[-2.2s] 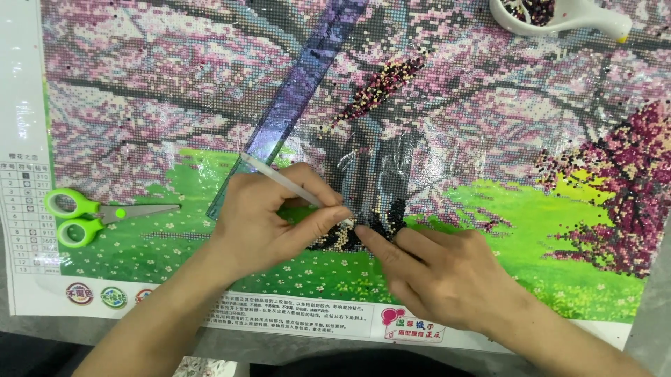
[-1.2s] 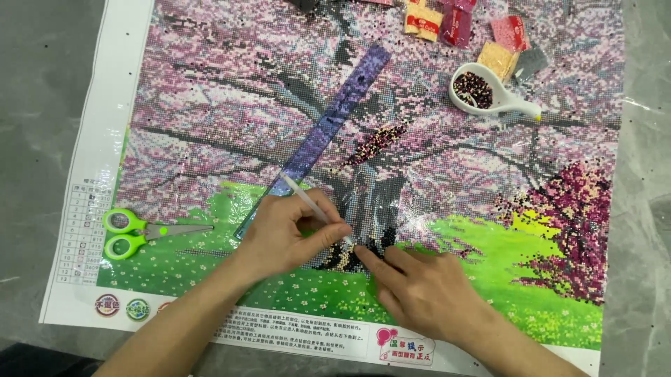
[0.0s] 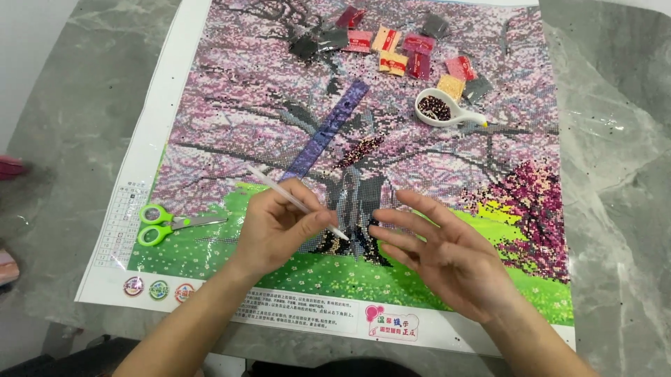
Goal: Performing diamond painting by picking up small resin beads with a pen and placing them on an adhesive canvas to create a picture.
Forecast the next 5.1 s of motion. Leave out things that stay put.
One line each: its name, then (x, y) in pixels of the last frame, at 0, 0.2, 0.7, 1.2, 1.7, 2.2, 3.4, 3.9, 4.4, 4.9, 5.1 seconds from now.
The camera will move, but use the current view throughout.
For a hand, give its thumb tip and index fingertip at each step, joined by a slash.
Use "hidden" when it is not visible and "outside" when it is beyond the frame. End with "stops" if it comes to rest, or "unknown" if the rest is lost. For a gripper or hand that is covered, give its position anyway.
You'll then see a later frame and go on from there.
white translucent diamond painting pen: (298, 203) (296, 202) (346, 266) (334, 255) (313, 265) (289, 273) (395, 295) (408, 282) (405, 292) (336, 327) (335, 319)
left hand: (329, 215)/(323, 212) (330, 221)/(324, 215) (397, 278)/(393, 269) (388, 280)/(375, 271) (370, 269)/(357, 264) (329, 274)/(320, 269) (395, 332)/(369, 318) (405, 318)/(392, 318) (402, 329)/(382, 315) (398, 323)/(375, 305) (395, 320)/(372, 310)
right hand: (425, 257)/(398, 199) (405, 279)/(383, 229) (407, 283)/(410, 227) (420, 262)/(436, 205) (423, 242)/(418, 232) (377, 319)/(365, 277) (429, 276)/(426, 267) (429, 279)/(425, 274) (430, 283)/(436, 294) (429, 293)/(445, 278) (432, 304)/(450, 270)

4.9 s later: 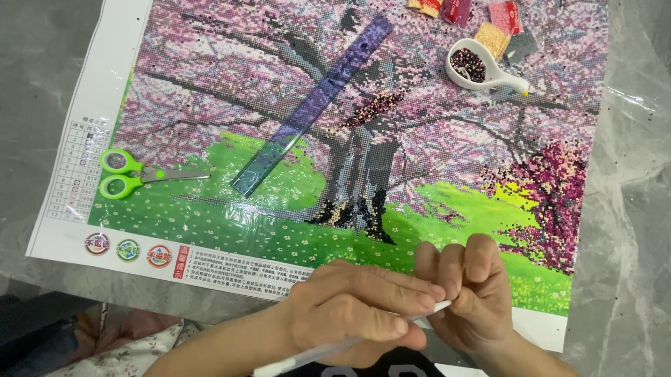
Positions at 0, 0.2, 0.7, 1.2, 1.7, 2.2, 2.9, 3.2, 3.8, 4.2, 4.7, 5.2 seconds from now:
white translucent diamond painting pen: (351, 341) (352, 333) (350, 328) (357, 320) (358, 314) (353, 301) (379, 254) (384, 240) (367, 156) (373, 158) (381, 162) (366, 161)
left hand: (425, 340)/(405, 324) (428, 343)/(402, 331) (420, 350)/(396, 332) (418, 348)/(398, 329) (415, 345)/(399, 326) (424, 342)/(413, 317) (427, 316)/(424, 297) (426, 291)/(418, 279) (385, 180)/(380, 171) (390, 183)/(381, 172) (393, 183)/(387, 177) (383, 185)/(378, 176)
right hand: (457, 299)/(473, 281) (462, 316)/(481, 273) (460, 338)/(484, 285) (463, 338)/(484, 286) (461, 336)/(484, 288) (439, 319)/(470, 275) (428, 307)/(444, 275) (483, 267)/(501, 243) (419, 202)/(418, 191) (432, 188)/(431, 177) (427, 193)/(426, 181) (404, 215)/(400, 195)

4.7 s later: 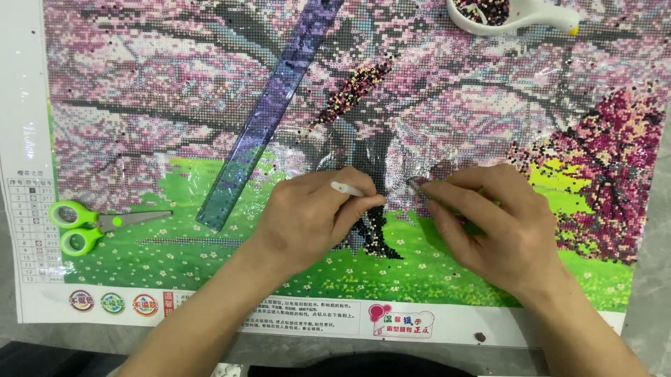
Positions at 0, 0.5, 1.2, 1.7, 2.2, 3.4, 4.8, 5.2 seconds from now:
white translucent diamond painting pen: (354, 192) (333, 195) (331, 195) (239, 120) (205, 93) (204, 111) stops
purple-blue plastic ruler: (275, 96) (275, 96) (275, 96) (275, 96) (284, 86) (371, 199) (376, 202) (374, 205)
left hand: (381, 203)/(373, 192) (368, 208)/(360, 196) (371, 209)/(362, 197) (288, 148)/(263, 119) (270, 156)/(236, 123) (299, 256)/(290, 211) (341, 238)/(338, 240) (308, 247)/(302, 250)
right hand: (430, 203)/(427, 189) (401, 237)/(393, 214) (400, 232)/(392, 208) (385, 241)/(376, 202) (387, 245)/(381, 202) (455, 174)/(477, 143) (419, 228)/(393, 213) (417, 225)/(391, 210)

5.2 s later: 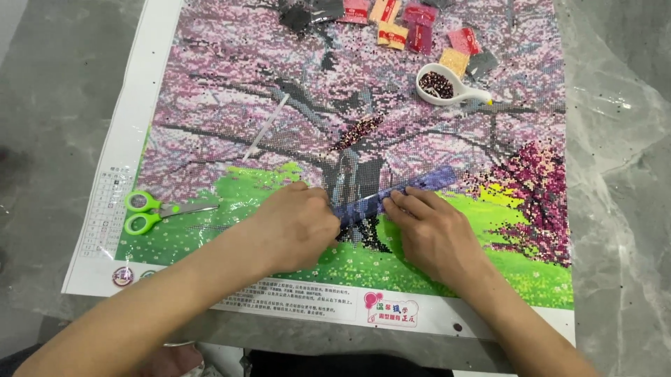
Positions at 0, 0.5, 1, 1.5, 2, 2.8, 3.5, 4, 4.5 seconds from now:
white translucent diamond painting pen: (266, 126) (266, 126) (266, 126) (266, 126) (312, 115) (322, 114) (316, 109) (316, 118) (337, 148)
purple-blue plastic ruler: (369, 205) (370, 206) (369, 177) (258, 108) (251, 116) stops
small dark red wax blob: (457, 327) (457, 327) (457, 327) (457, 327) (457, 327) (457, 327) (407, 215) (376, 143) (373, 148)
left hand: (317, 237)/(313, 241) (316, 248)/(309, 215) (297, 220)/(295, 208) (247, 150)/(229, 136) (301, 138)/(299, 144) (333, 133)/(331, 124) (345, 132)/(345, 124) (354, 135)/(352, 131) (350, 135)/(358, 136)
right hand: (400, 221)/(381, 211) (408, 221)/(384, 208) (413, 204)/(400, 190) (406, 202)/(393, 190) (397, 186)/(384, 168) (390, 149)/(388, 132) (437, 253)/(435, 254) (376, 142)/(381, 128) (380, 144)/(387, 139)

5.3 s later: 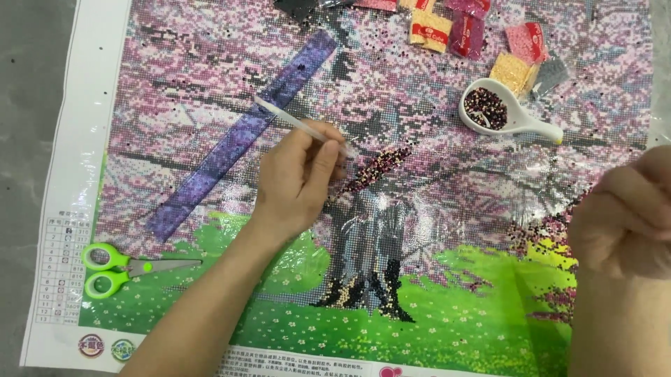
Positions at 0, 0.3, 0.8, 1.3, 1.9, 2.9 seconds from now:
white translucent diamond painting pen: (302, 126) (336, 151) (319, 138) (278, 119) (251, 149) (360, 338)
left hand: (333, 144)/(344, 148) (351, 164)/(357, 161) (345, 156)/(351, 156) (296, 121)/(308, 122) (285, 161)/(305, 151) (407, 372)/(430, 352)

